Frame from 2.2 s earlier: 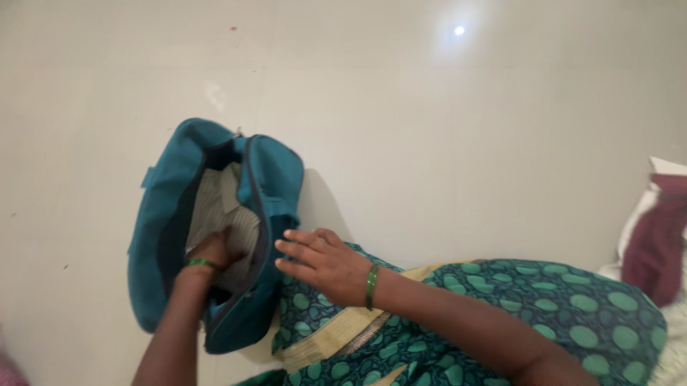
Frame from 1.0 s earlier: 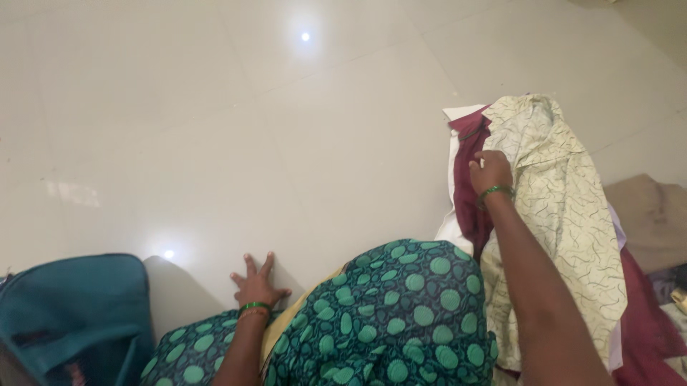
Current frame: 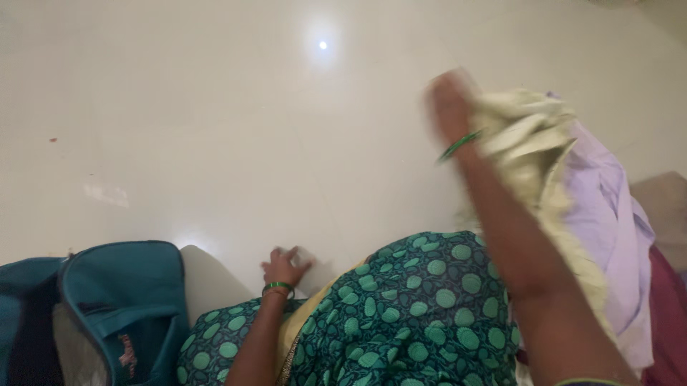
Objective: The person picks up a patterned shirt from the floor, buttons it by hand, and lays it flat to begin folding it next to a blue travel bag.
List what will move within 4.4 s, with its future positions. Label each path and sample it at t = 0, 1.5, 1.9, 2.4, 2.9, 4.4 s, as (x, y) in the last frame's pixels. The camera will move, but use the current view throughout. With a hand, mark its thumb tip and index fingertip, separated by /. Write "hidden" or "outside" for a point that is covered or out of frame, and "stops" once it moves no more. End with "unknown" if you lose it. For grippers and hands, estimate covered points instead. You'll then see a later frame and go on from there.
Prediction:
cream patterned shirt: (528, 172) (293, 322) (307, 311) (240, 300) (252, 334) (302, 271)
left hand: (313, 274)/(293, 242) (275, 327)/(283, 311) (270, 344)/(283, 331) (177, 286)/(169, 282) (179, 321)/(176, 301) (296, 289)/(295, 286)
right hand: (435, 107)/(431, 95) (290, 226)/(283, 205) (286, 260)/(289, 264) (319, 172)/(313, 149) (377, 219)/(377, 219) (328, 279)/(333, 277)

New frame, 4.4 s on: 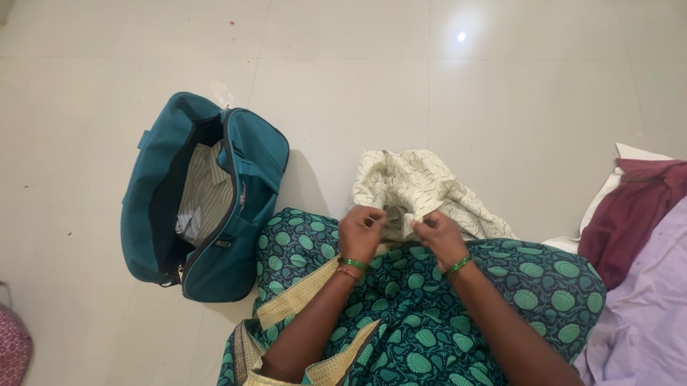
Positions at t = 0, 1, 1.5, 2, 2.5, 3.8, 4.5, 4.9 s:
left hand: (384, 217)/(385, 214) (392, 217)/(389, 213) (392, 221)/(392, 216) (402, 225)/(395, 219) (393, 220)/(389, 216) (399, 221)/(393, 217) (392, 192)/(381, 166) (386, 169)/(391, 155)
right hand: (409, 225)/(413, 226) (402, 219)/(401, 219) (403, 225)/(401, 225) (400, 230)/(404, 228) (401, 224)/(405, 223) (408, 220)/(409, 223) (408, 212)/(408, 207) (417, 207)/(417, 200)

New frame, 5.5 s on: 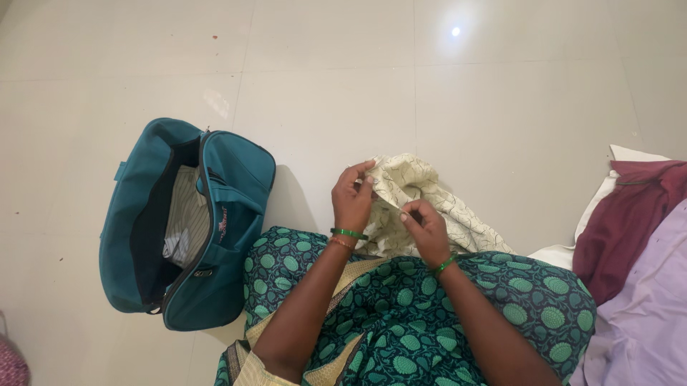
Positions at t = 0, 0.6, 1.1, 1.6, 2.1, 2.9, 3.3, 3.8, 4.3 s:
left hand: (371, 177)/(374, 162) (386, 208)/(387, 203) (394, 200)/(395, 198) (378, 187)/(380, 192) (384, 186)/(385, 183) (385, 195)/(383, 194) (389, 206)/(391, 199) (396, 213)/(395, 208) (392, 211)/(389, 207)
right hand: (403, 215)/(404, 215) (412, 205)/(411, 202) (413, 206)/(413, 203) (416, 207)/(415, 202) (415, 206)/(414, 203) (416, 203)/(417, 200) (411, 206)/(413, 203) (401, 211)/(406, 210) (398, 211)/(402, 210)

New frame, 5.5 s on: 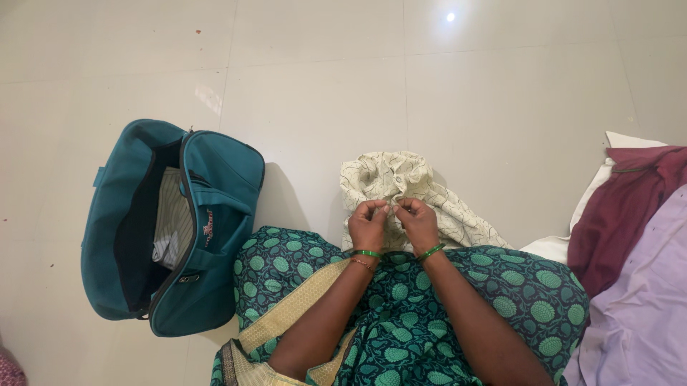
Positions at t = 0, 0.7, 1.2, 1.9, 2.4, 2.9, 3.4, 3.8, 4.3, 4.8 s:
cream patterned shirt: (403, 191) (403, 192) (403, 193) (403, 193) (402, 195) (391, 205) (370, 200) (369, 185) (365, 188) (379, 198)
left hand: (387, 208)/(384, 205) (386, 206)/(385, 202) (386, 212)/(385, 206) (381, 205)/(379, 204) (384, 211)/(377, 206) (349, 190)/(346, 180) (337, 192)/(338, 181) (338, 194)/(331, 177) (344, 206)/(321, 172) (338, 212)/(319, 179)
right hand: (395, 208)/(396, 206) (401, 204)/(396, 206) (391, 212)/(391, 212) (386, 214)/(391, 211) (393, 214)/(392, 215) (381, 236)/(386, 218) (382, 211)/(383, 203) (360, 208)/(356, 201) (362, 210)/(364, 204) (361, 222)/(363, 217)

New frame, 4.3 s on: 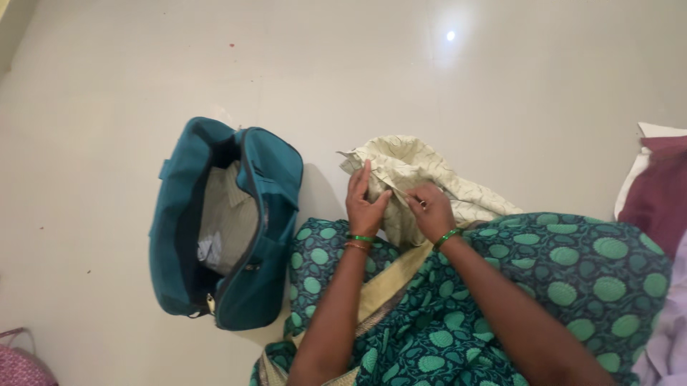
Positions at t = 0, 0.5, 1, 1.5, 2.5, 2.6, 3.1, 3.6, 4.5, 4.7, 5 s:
cream patterned shirt: (410, 177) (425, 186) stops
left hand: (389, 195)/(367, 161) (383, 202)/(363, 170) (398, 209)/(364, 172) (395, 209)/(366, 168) (396, 212)/(395, 200) stops
right hand: (407, 200)/(409, 193) (406, 211)/(408, 206) (401, 213)/(407, 213) (406, 211)/(408, 212) (408, 214)/(409, 214) (408, 211)/(410, 211) (408, 208)/(409, 208) (409, 208)/(408, 208) (406, 215)/(406, 214) stops

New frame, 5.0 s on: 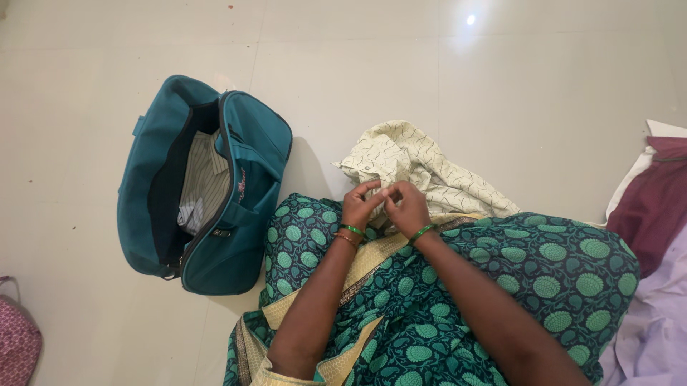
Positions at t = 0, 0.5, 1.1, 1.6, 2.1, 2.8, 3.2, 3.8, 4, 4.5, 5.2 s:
cream patterned shirt: (410, 170) (409, 169) (408, 170) (403, 171) (410, 173) (399, 176) (399, 164) stops
left hand: (383, 193)/(380, 183) (379, 191)/(374, 182) (374, 185)/(366, 174) (367, 169)/(352, 154) (368, 145)/(354, 126) (341, 147)/(324, 120) (379, 191)/(368, 183) (366, 191)/(361, 190) (364, 187)/(362, 185) (372, 189)/(369, 190) (370, 186)/(372, 180)
right hand: (386, 197)/(390, 193) (385, 194)/(389, 191) (379, 206)/(387, 190) (406, 197)/(399, 184) (457, 166)/(453, 155) (452, 152)/(456, 150) (414, 194)/(414, 192) (401, 189)/(400, 188) (404, 189)/(402, 180) (390, 191)/(388, 187) (394, 183)/(394, 183)

